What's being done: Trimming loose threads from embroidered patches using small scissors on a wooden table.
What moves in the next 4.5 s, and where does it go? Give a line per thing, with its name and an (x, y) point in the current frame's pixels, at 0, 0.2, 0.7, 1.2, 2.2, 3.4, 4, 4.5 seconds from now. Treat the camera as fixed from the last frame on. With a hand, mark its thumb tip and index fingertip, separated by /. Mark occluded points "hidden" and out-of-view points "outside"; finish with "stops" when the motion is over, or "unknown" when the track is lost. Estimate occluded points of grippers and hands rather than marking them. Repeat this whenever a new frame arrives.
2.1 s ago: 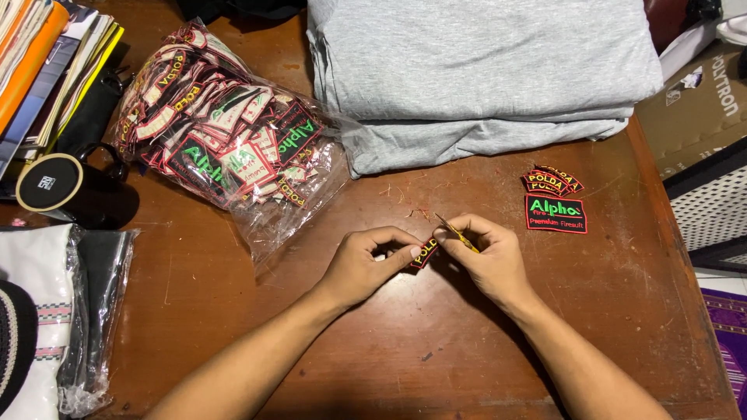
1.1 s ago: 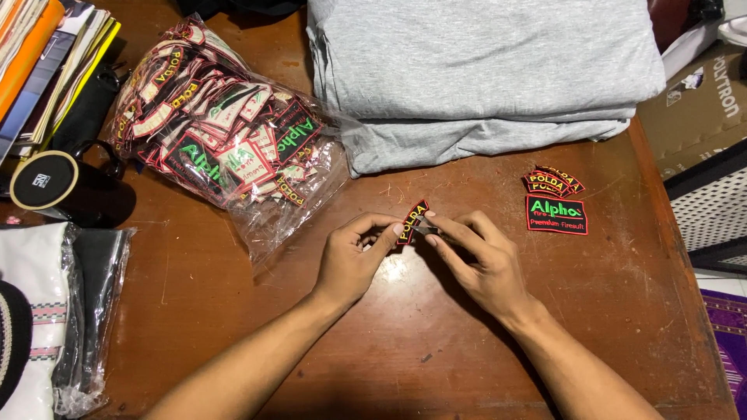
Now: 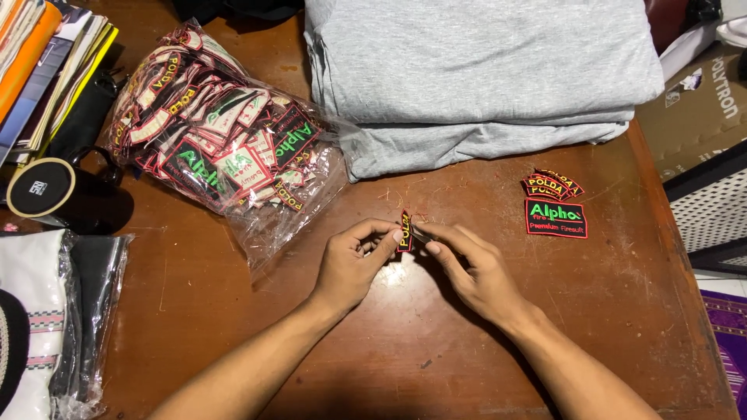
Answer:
right hand: (427, 243)/(415, 224) (427, 245)/(415, 225) (436, 244)/(428, 229) (443, 253)/(421, 234) stops

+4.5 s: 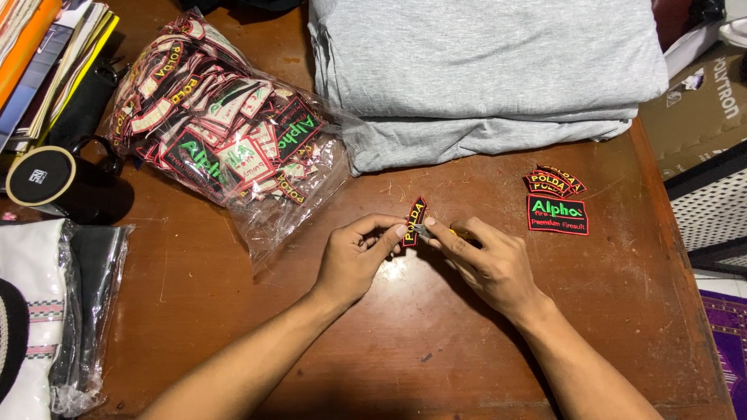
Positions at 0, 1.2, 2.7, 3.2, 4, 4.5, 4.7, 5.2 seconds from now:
curved POLDA embroidered patch: (414, 222) (416, 224) (420, 229) (428, 231) (416, 234) stops
small yellow thread scissors: (440, 234) (440, 237) (449, 235) (477, 226) (448, 253) (444, 234) stops
left hand: (404, 229)/(409, 223) (406, 232)/(410, 225) (406, 230)/(412, 226) (403, 229)/(415, 240) stops
right hand: (442, 245)/(429, 227) (432, 240)/(425, 228) (436, 244)/(433, 218) (448, 229)/(448, 224) (417, 260)/(421, 255) (442, 245)/(433, 222) stops

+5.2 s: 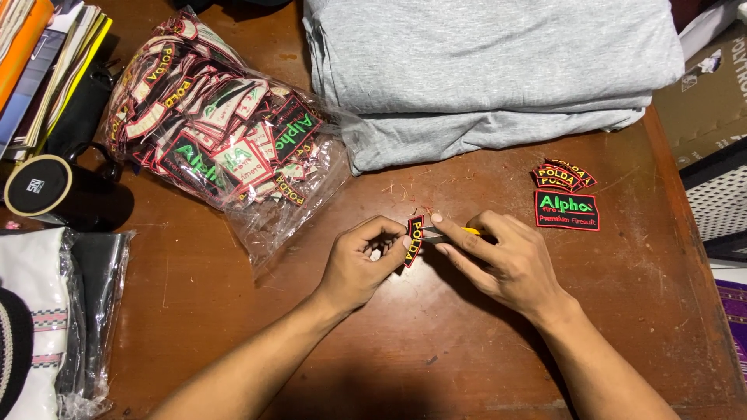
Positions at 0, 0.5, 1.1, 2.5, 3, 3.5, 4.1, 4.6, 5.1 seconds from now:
left hand: (409, 239)/(410, 240) (407, 239)/(409, 241) (409, 236)/(412, 236) (408, 234)/(415, 232) (408, 235)/(416, 234) (408, 233)/(415, 229) stops

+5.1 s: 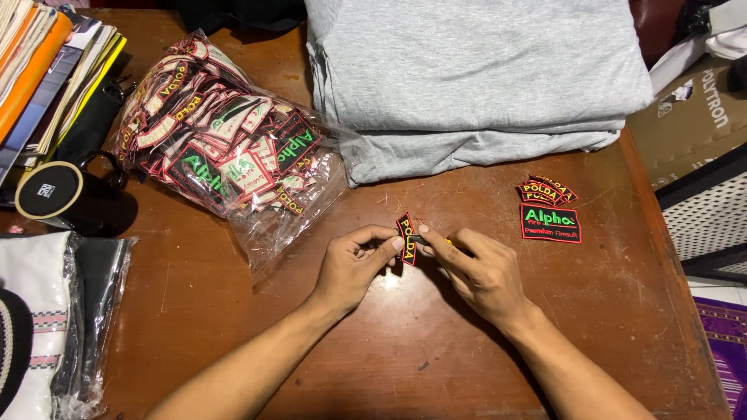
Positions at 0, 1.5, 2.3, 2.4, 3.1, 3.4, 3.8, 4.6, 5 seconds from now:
curved POLDA embroidered patch: (407, 239) (403, 254) (405, 258) (406, 257) (405, 256) (406, 257) (407, 257) (405, 252) (406, 241)
small yellow thread scissors: (438, 241) (437, 240) (436, 240) (435, 241) (436, 242) (434, 243) (434, 245) (432, 253) (453, 247)
left hand: (404, 241)/(406, 234) (400, 252)/(397, 253) (401, 259)/(396, 263) (400, 259)/(394, 263) (399, 258)/(395, 260) (399, 258)/(395, 262) (400, 258)/(396, 262) (400, 256)/(397, 258) (401, 238)/(402, 238)

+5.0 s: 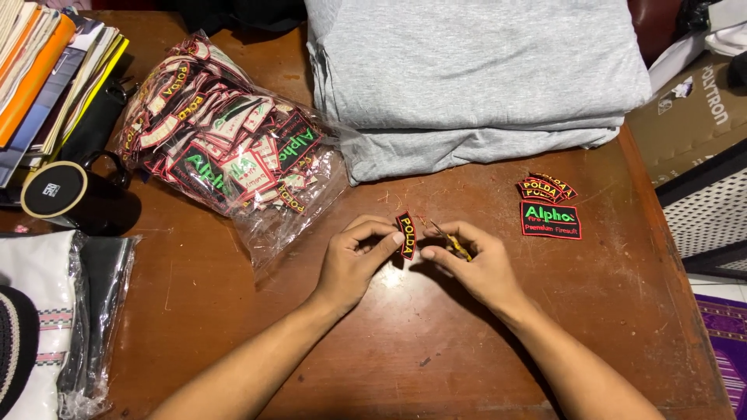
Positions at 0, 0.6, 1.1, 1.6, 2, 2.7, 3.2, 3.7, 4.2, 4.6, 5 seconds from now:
curved POLDA embroidered patch: (406, 237) (411, 252) (427, 248) (424, 253) (427, 249) (412, 230) (419, 231) (420, 236) (419, 241) (416, 240) (413, 231)
small yellow thread scissors: (453, 243) (443, 257) (459, 233) (454, 248) (460, 244) (438, 241) (443, 241) (442, 243) (441, 247) (447, 237) (456, 220)
left hand: (401, 234)/(402, 234) (403, 238)/(404, 234) (417, 262)/(417, 253) (418, 264)/(412, 255) (416, 261)/(420, 255) (407, 248)/(402, 248) (413, 250)/(412, 246) (409, 252)/(410, 252) (408, 256)/(409, 257) (409, 253)/(409, 253) (402, 247)/(402, 249)
right hand: (425, 250)/(427, 227) (426, 270)/(421, 257) (438, 239)/(438, 245) (435, 252)/(434, 238) (435, 247)/(435, 233) (433, 254)/(422, 234) (436, 252)/(424, 232) (441, 262)/(427, 243) (442, 264)/(424, 245) (441, 245)/(435, 229) (452, 220)/(454, 196)

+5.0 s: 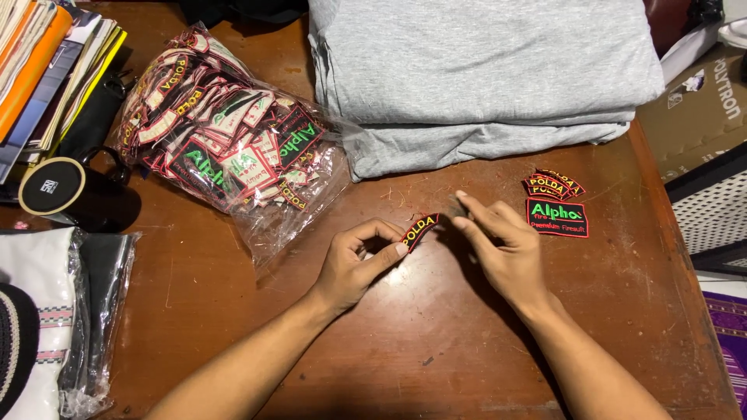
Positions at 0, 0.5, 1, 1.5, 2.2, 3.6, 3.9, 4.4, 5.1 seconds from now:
small yellow thread scissors: (461, 219) (454, 234) (443, 244) (441, 245) (438, 251) (441, 244) (436, 248) stops
right hand: (456, 219)/(459, 194) (448, 237)/(452, 216) (436, 250)/(431, 230) (435, 254)/(427, 231) (426, 254)/(421, 232) (438, 247)/(428, 233) (431, 250)/(422, 236) stops

